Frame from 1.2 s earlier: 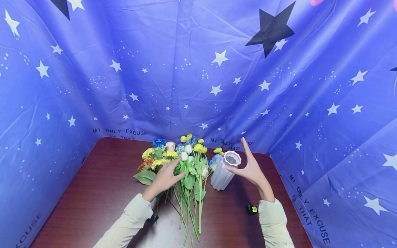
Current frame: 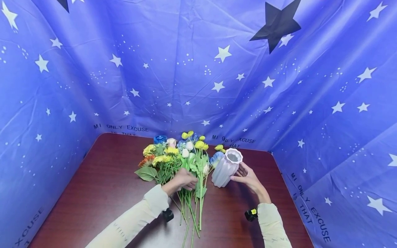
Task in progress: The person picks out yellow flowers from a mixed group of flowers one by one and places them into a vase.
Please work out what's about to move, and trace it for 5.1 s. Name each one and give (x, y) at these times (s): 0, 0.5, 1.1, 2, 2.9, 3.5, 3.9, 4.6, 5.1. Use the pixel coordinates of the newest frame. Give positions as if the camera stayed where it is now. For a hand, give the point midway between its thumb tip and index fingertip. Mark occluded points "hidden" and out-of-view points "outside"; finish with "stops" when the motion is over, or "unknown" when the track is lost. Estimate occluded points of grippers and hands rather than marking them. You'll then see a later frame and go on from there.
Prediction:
yellow poppy stem with several blooms: (202, 161) (202, 161) (202, 161) (202, 161) (203, 159) (205, 159) (205, 158) (206, 156) (208, 153)
left hand: (203, 182) (206, 188) (207, 187) (208, 184) (210, 182) (211, 181) (210, 182) (211, 179) (213, 175)

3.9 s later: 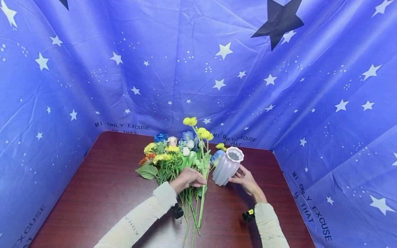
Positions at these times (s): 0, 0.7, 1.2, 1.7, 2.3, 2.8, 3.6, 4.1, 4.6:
yellow poppy stem with several blooms: (205, 157) (206, 155) (209, 151) (213, 143) (223, 133) (231, 119) (229, 102) (227, 97) (233, 104)
left hand: (211, 181) (212, 178) (214, 174) (216, 164) (224, 154) (232, 141) (235, 125) (236, 118) (239, 122)

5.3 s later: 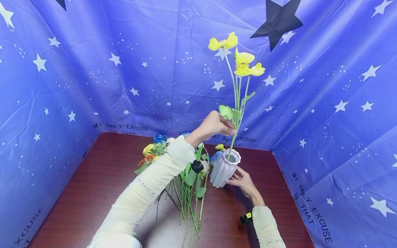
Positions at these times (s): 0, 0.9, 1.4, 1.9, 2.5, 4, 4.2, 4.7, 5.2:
yellow poppy stem with several blooms: (237, 113) (238, 127) (240, 133) (243, 137) (246, 139) (246, 138) (246, 142) (247, 149) (247, 151)
left hand: (241, 131) (240, 145) (239, 151) (242, 155) (244, 157) (242, 155) (241, 155) stops

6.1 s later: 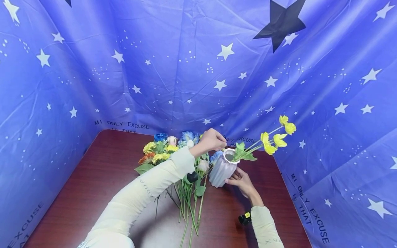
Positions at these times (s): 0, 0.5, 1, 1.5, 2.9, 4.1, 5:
left hand: (231, 145) (215, 142) (198, 145) (179, 160) unknown

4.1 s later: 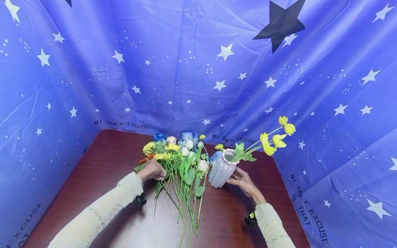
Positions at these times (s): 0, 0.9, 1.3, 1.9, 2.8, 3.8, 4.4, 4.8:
yellow sunflower stem: (169, 156) (170, 153) (173, 151) (186, 143) (207, 120) (220, 109) (231, 112) (237, 117)
left hand: (169, 175) (171, 170) (174, 168) (184, 158) (206, 137) (228, 128) (238, 131) (240, 136)

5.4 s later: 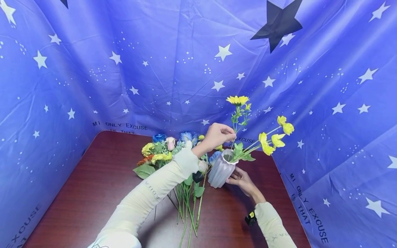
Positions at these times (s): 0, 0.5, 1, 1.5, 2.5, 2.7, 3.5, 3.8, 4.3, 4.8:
yellow sunflower stem: (236, 118) (237, 123) (233, 127) (233, 129) (232, 131) (233, 132) (234, 135) stops
left hand: (241, 136) (240, 140) (236, 143) (236, 145) (235, 149) (235, 150) (232, 153) stops

